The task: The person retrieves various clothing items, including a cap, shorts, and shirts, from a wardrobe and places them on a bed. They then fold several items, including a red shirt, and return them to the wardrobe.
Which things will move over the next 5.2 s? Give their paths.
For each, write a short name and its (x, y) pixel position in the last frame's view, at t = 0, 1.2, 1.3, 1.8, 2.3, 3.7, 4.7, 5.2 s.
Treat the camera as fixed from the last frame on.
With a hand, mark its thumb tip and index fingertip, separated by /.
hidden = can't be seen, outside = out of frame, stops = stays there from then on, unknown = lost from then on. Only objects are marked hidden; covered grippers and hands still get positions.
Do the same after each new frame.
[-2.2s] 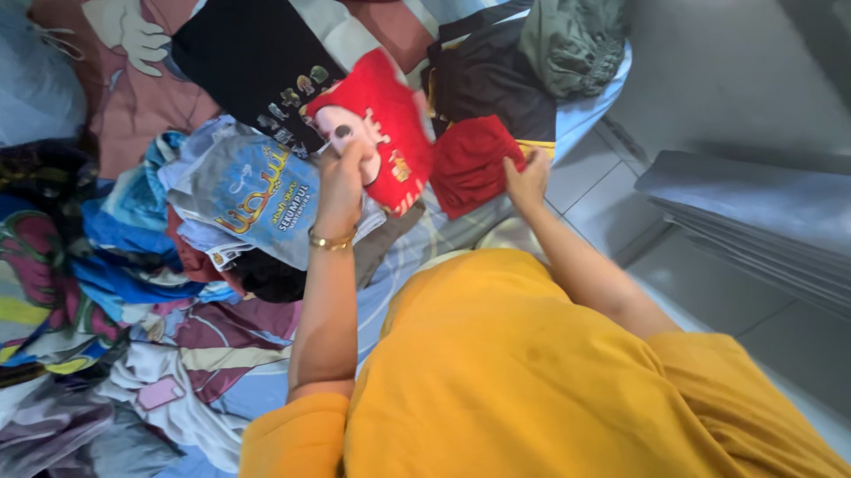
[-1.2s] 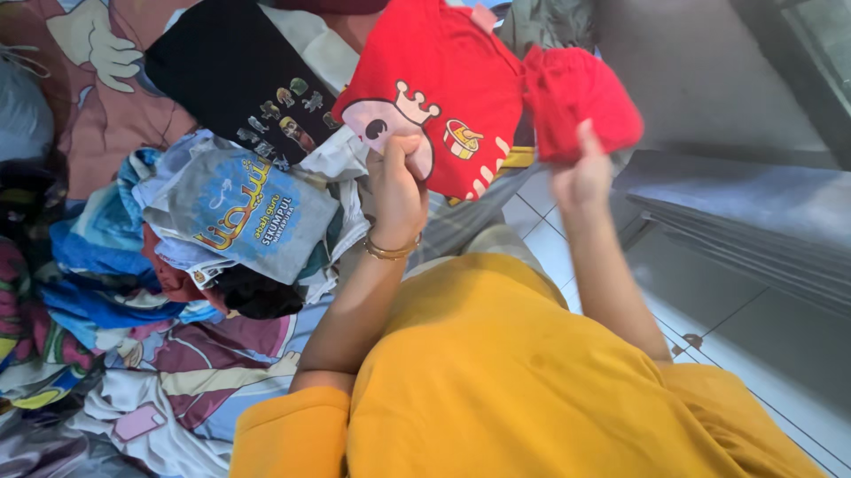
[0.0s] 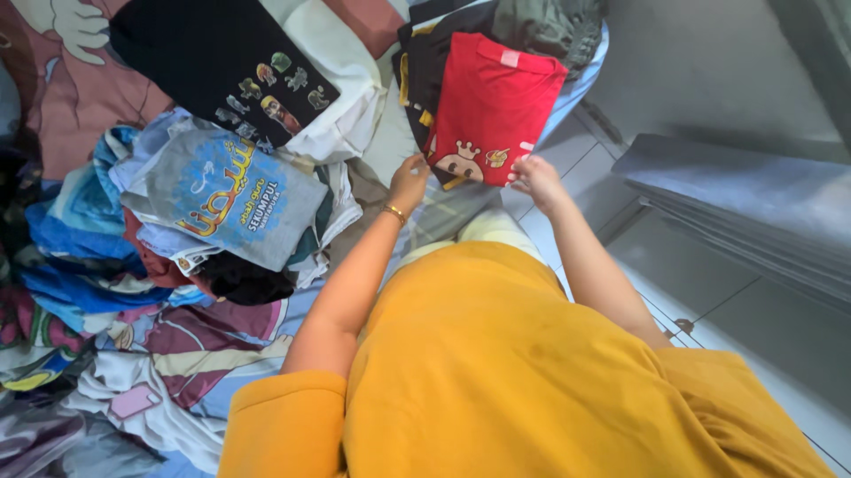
red shirt with cartoon print: (492, 109) (513, 77) (513, 78) (492, 99) (487, 113) (773, 472) (699, 440) (695, 441)
left hand: (430, 163)/(421, 150) (455, 110)/(453, 86) (450, 125)/(447, 108) (438, 148)/(427, 147) (438, 166)/(454, 165) (789, 437)/(819, 419) outside/(847, 460) outside/(825, 462)
right hand: (516, 158)/(512, 159) (539, 131)/(553, 120) (523, 150)/(536, 141) (500, 154)/(493, 158) (502, 151)/(492, 141) outside (692, 449)/(690, 441) (703, 448)/(696, 438)

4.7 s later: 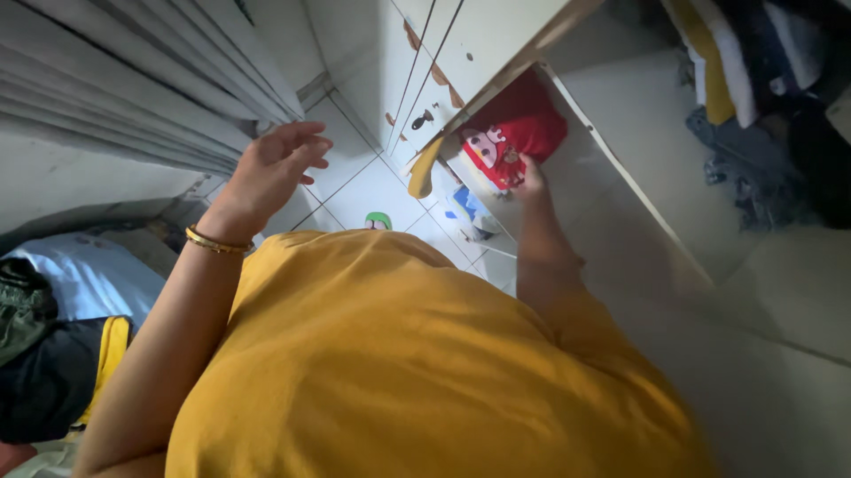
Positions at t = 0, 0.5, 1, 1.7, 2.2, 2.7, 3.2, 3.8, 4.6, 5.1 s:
red shirt with cartoon print: (516, 133) (518, 136) (519, 129) (518, 134) (520, 128) (522, 129) (515, 128) (532, 149) stops
left hand: (317, 146)/(321, 129) (364, 138)/(363, 126) (363, 129)/(369, 123) (371, 159)/(377, 155) (377, 160)/(384, 156) (383, 160)/(389, 157) (391, 165)/(397, 163) (413, 160)/(426, 159) (577, 163)/(594, 156) (568, 171)/(587, 164)
right hand: (522, 146)/(512, 147) (520, 135)/(513, 136) (525, 135)/(513, 134) (513, 149)/(515, 143) (471, 161)/(496, 126) (478, 159)/(496, 125) (466, 161)/(495, 126) (485, 159)/(475, 152) outside outside

